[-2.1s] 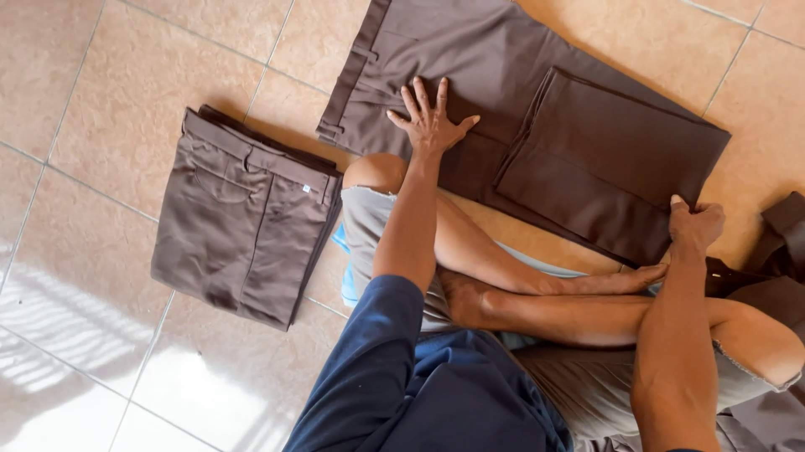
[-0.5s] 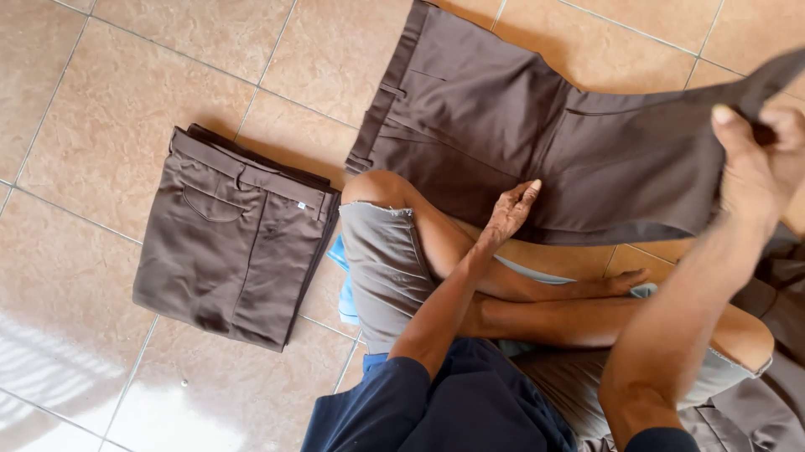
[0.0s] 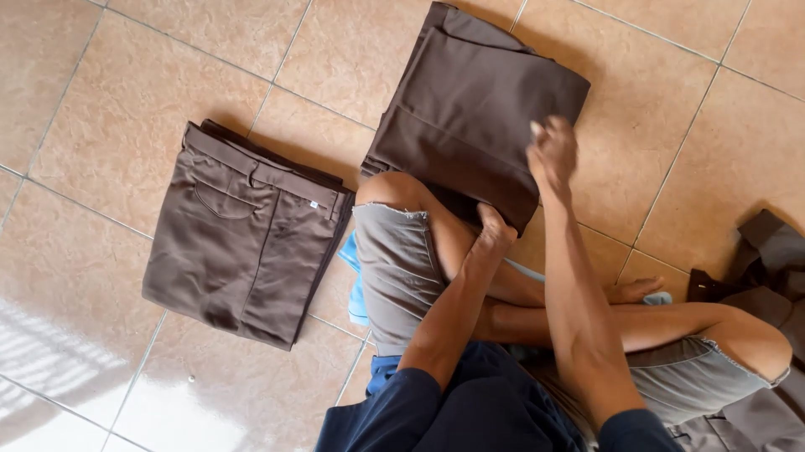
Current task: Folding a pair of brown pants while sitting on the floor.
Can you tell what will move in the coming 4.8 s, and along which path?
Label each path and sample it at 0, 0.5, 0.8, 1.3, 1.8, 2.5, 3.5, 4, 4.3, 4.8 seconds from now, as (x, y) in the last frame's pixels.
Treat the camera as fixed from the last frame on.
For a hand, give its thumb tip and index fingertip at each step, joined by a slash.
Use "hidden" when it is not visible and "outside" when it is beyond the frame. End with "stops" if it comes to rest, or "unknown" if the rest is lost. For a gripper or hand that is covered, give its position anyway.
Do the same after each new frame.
brown pants: (475, 119) (529, 131) (552, 143) (560, 154) (550, 156) (558, 154) (559, 149) (554, 162) (554, 160) (591, 99)
left hand: (490, 191)/(505, 182) (538, 212)/(538, 216) (486, 152)/(471, 151) (471, 155)/(459, 151) (469, 153)/(460, 152) (471, 153)/(463, 152) (469, 152)/(463, 151) (477, 157)/(461, 151) (485, 152)/(464, 143) (656, 103)/(679, 93)
right hand: (546, 121)/(544, 124) (600, 168)/(614, 170) (637, 187)/(643, 193) (621, 208)/(624, 222) (672, 152)/(691, 136) (645, 136)/(658, 114) (624, 136)/(658, 116) (582, 161)/(610, 143) (575, 158)/(598, 150) (754, 73)/(716, 36)

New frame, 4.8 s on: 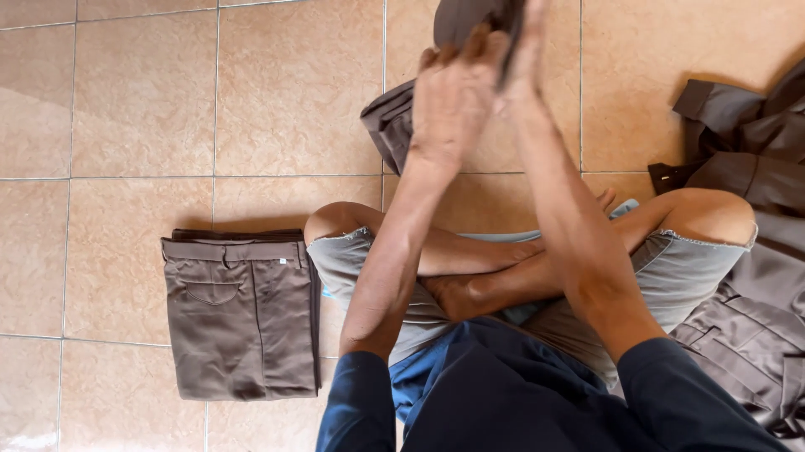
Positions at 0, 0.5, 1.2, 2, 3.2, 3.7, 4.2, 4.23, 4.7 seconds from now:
brown pants: (434, 82) (477, 112) (486, 108) (500, 123) (492, 119) (477, 112) (480, 118) stops
left hand: (478, 63)/(486, 48) (495, 214)/(498, 183) (421, 162)/(412, 167) (452, 204)/(439, 196) (431, 157)/(418, 157) (398, 140)/(392, 142) stops
right hand: (542, 4)/outside (538, 150)/(546, 156) (516, 165)/(521, 173) (588, 126)/(596, 117) (568, 121)/(586, 102) (537, 146)/(567, 142) (552, 143)/(569, 145) stops

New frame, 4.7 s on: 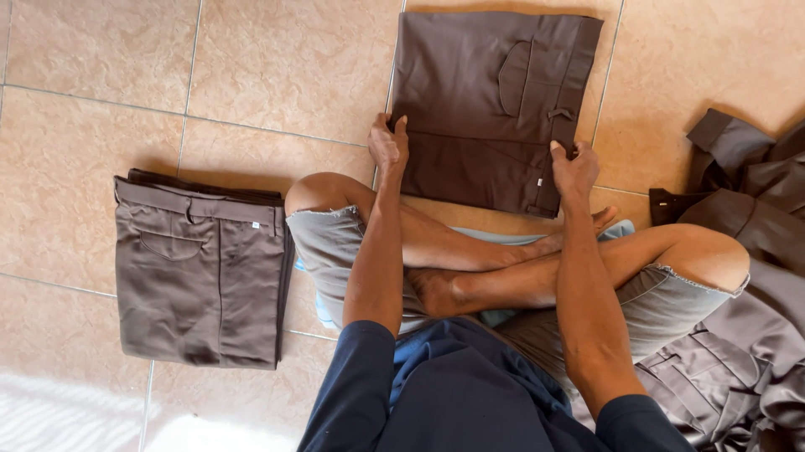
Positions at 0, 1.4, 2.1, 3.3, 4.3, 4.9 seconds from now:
brown pants: (491, 110) (452, 104) (193, 225) (192, 333) (216, 273) (216, 273)
left hand: (404, 118)/(392, 120) (352, 115)/(340, 109) outside (162, 437)/(176, 434) (236, 223)/(204, 217) (689, 192)/(712, 166)
right hand: (556, 143)/(571, 147) (534, 80)/(537, 73) (182, 126)/(193, 127) (208, 275)/(189, 259) (392, 129)/(398, 102) outside

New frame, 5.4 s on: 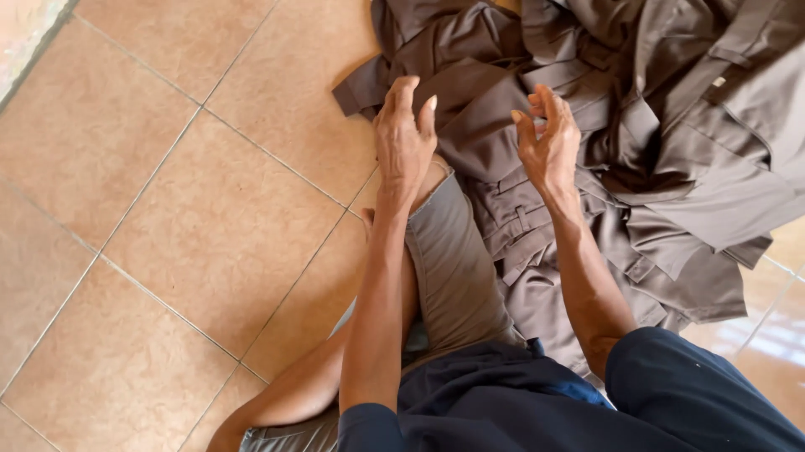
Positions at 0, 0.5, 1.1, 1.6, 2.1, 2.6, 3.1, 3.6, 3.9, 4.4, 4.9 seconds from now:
brown pants: (497, 144) (497, 144) (507, 117) (525, 101) (537, 102) (531, 114) (473, 116) (396, 96) (252, 155) (106, 356) (296, 243)
left hand: (431, 102)/(416, 81) (533, 131)/(515, 59) (509, 127)/(520, 110) (538, 116)/(552, 78) (558, 111)/(517, 32) (467, 116)/(471, 51) (433, 97)/(441, 95) (351, 99)/(340, 82) (306, 142)/(278, 121) (262, 261)/(223, 254) (326, 281)/(281, 281)
right hand: (517, 117)/(537, 87) (527, 172)/(580, 127) (523, 181)/(552, 151) (549, 145)/(560, 146) (573, 123)/(573, 121) (590, 148)/(588, 142) (473, 126)/(484, 97) (405, 91)/(418, 67) (290, 130)/(260, 54) (97, 370)/(29, 330) (357, 216)/(352, 165)

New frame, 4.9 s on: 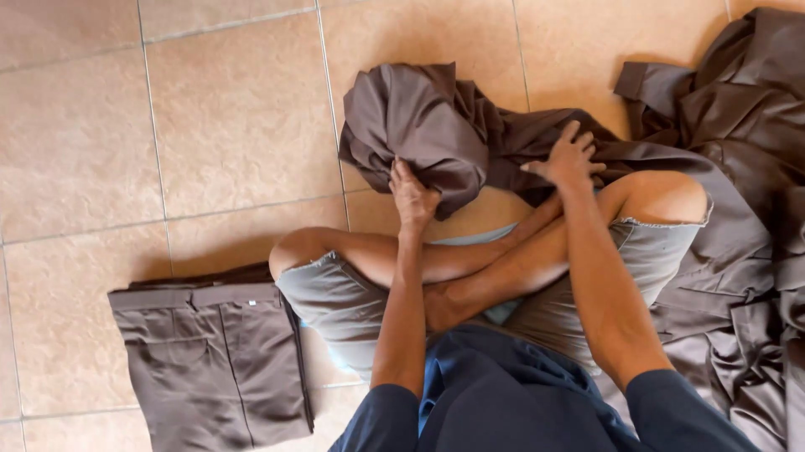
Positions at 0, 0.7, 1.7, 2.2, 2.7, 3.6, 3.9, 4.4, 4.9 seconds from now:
brown pants: (440, 138) (438, 101) (394, 148) (418, 140) (430, 137) (455, 153) (453, 158) (445, 172) (442, 182)
left hand: (431, 191)/(400, 155) (352, 159)/(343, 128) (401, 193)/(368, 190) (401, 210)/(390, 189) (373, 172)/(357, 145) (443, 189)/(425, 177) (443, 195)/(434, 160) (454, 222)/(432, 186) (493, 219)/(481, 180)
right hand: (522, 169)/(564, 123) (542, 133)/(544, 101) (415, 168)/(435, 122) (539, 101)/(558, 93) (473, 193)/(477, 187) (510, 90)/(544, 68) (491, 136)/(510, 114) (506, 151)/(510, 142) (508, 217)/(487, 198)

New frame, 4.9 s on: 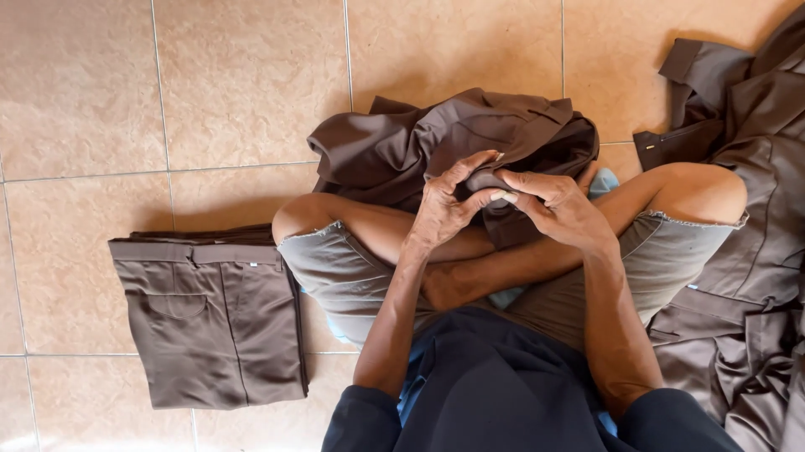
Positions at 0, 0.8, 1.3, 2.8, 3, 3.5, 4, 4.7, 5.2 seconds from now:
brown pants: (455, 151) (457, 153) (460, 126) (441, 146) (439, 145) (434, 144) (467, 117) (497, 74) (495, 81)
left hand: (506, 196)/(498, 153) (372, 140)/(379, 152) (411, 99)/(400, 90) (469, 146)/(485, 133) (469, 149)/(482, 131) (474, 133)/(460, 115) (418, 52)/(405, 46) (349, 121)/(340, 126) (368, 151)/(365, 158)
right hand: (521, 196)/(502, 172) (499, 226)/(504, 201) (528, 137)/(521, 115) (521, 152)/(505, 139) (523, 147)/(504, 132) (508, 125)/(497, 120) (434, 186)/(431, 175) (575, 143)/(576, 142) (551, 118)/(558, 76)

